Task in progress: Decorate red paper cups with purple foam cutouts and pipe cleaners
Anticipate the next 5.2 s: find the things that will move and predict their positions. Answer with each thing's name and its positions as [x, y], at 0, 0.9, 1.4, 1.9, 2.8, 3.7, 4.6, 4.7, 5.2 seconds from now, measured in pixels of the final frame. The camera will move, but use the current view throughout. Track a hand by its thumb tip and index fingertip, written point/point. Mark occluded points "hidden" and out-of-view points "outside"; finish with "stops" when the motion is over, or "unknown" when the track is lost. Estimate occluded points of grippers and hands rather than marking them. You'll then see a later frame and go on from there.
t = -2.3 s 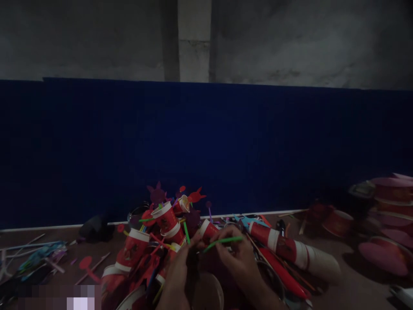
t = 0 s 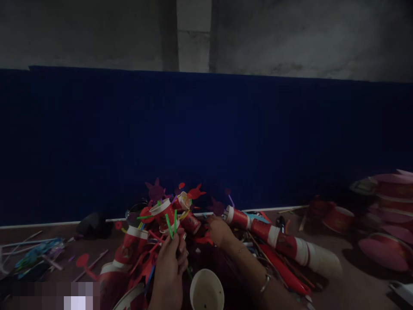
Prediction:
bunch of green straws: [174, 239] [175, 236] [181, 242] [187, 241] [208, 241] [194, 237] [210, 264] [212, 267] [213, 269]
left hand: [183, 231]/[180, 243] [183, 232]/[185, 235] [186, 241]/[187, 235] [193, 235]/[196, 236] [209, 246]/[208, 242] [184, 232]/[190, 225] [217, 253]/[224, 260] [220, 258]/[226, 260] [219, 260]/[225, 267]
right hand: [206, 229]/[205, 225] [198, 221]/[198, 215] [215, 225]/[215, 227] [203, 255]/[200, 259] [204, 228]/[200, 232] [221, 221]/[211, 213] [206, 247]/[201, 245] [208, 250]/[201, 246] [208, 249]/[205, 252]

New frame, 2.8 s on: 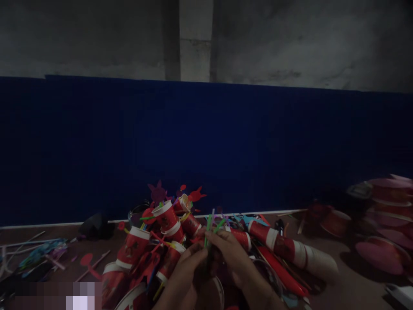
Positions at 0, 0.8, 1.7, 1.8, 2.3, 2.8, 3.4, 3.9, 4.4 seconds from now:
bunch of green straws: [208, 241] [195, 237] [211, 263] [212, 266] [213, 267] [212, 268] [210, 266] [203, 263] [202, 260]
left hand: [210, 246]/[208, 243] [186, 232]/[191, 226] [217, 252]/[224, 260] [220, 256]/[226, 260] [219, 259]/[224, 267] [217, 257]/[224, 260] [217, 253]/[222, 256] [202, 235]/[206, 237] [196, 232]/[199, 232]
right hand: [205, 229]/[201, 233] [221, 222]/[212, 215] [207, 247]/[202, 245] [208, 249]/[202, 246] [208, 249]/[206, 252] [208, 250]/[200, 239] [212, 242]/[210, 243] [216, 263]/[208, 258] [226, 242]/[220, 240]

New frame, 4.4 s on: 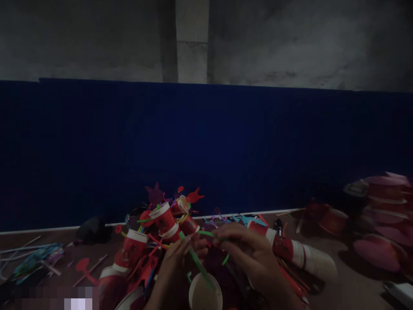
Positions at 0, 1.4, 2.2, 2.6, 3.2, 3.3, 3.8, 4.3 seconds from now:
bunch of green straws: [199, 262] [207, 271] [207, 264] [187, 257] [182, 254] stops
red paper cup with purple straw: [240, 238] [240, 238] [240, 238] [233, 233] [236, 222] stops
left hand: [193, 234]/[197, 234] [220, 269]/[225, 267] [213, 254]/[215, 257] [194, 235]/[194, 239] [186, 235]/[187, 237] [186, 233]/[186, 238] stops
right hand: [223, 244]/[216, 241] [204, 255]/[206, 255] [208, 236]/[206, 239] [231, 239]/[225, 219] [235, 226]/[230, 208] [233, 224]/[229, 209] [228, 239]/[222, 243] [236, 260]/[227, 263]

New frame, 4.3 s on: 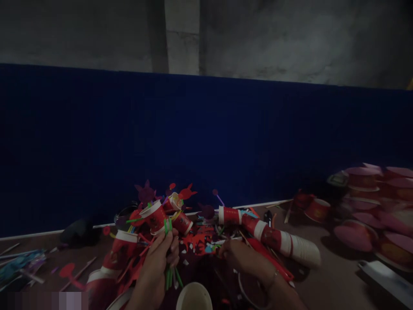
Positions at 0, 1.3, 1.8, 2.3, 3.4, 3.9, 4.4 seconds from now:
bunch of green straws: [170, 252] [167, 253] [167, 252] [168, 252] [190, 250] [191, 252] [191, 253]
small roll of clear tape: hidden hidden hidden [187, 301] [205, 252] stops
left hand: [177, 229]/[176, 237] [175, 228]/[175, 231] [174, 229]/[175, 232] [179, 231]/[179, 235] [205, 250]/[203, 241] [208, 255]/[207, 246] [203, 258]/[208, 250]
right hand: [228, 253]/[220, 256] [212, 259]/[207, 263] unknown

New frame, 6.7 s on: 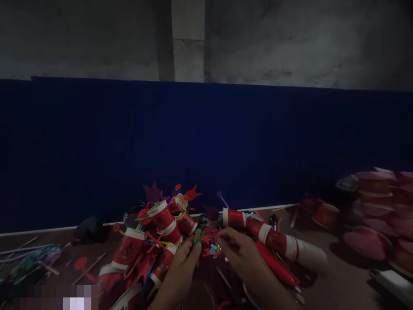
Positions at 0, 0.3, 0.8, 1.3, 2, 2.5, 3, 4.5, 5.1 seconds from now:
bunch of green straws: [196, 242] [201, 246] [205, 250] [207, 248] [208, 252] [206, 249] [209, 256] [199, 264] [200, 245]
small roll of clear tape: [216, 250] [216, 248] hidden hidden hidden [216, 254] [216, 255] [209, 247] [210, 256]
left hand: [202, 241]/[205, 237] [209, 247]/[214, 244] [212, 254]/[215, 253] [213, 252]/[216, 248] [211, 255]/[217, 256] [207, 249]/[209, 262] [211, 253]/[207, 273] [209, 266]/[210, 259] [203, 244]/[205, 258]
right hand: [219, 238]/[215, 244] [217, 242]/[212, 247] [213, 248]/[210, 253] [215, 248]/[213, 253] [213, 249]/[214, 255] [218, 262]/[209, 245] [222, 256]/[208, 248] [213, 252]/[210, 234] [212, 261]/[208, 254]

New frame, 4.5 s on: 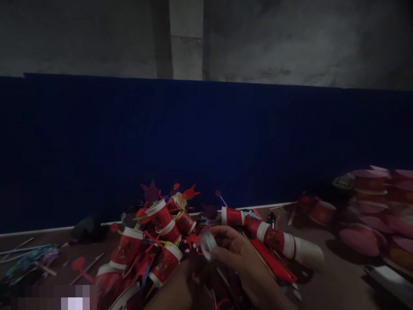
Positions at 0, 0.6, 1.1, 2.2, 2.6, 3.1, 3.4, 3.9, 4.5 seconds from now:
bunch of green straws: [197, 263] [198, 244] hidden [201, 260] [199, 252] [198, 244] [198, 241] [198, 247] [202, 256]
small roll of clear tape: [208, 245] [208, 255] [215, 252] [209, 256] [210, 247] [210, 252] [207, 254] [208, 256] [209, 251]
left hand: [208, 264]/[209, 257] [202, 243]/[204, 257] unknown
right hand: [212, 250]/[208, 232] [211, 260]/[206, 253] [217, 260]/[210, 247] [219, 250]/[207, 243] [215, 251]/[204, 232] [215, 273]/[204, 240] [213, 266]/[208, 253] [220, 272]/[207, 253] [218, 249]/[209, 235]

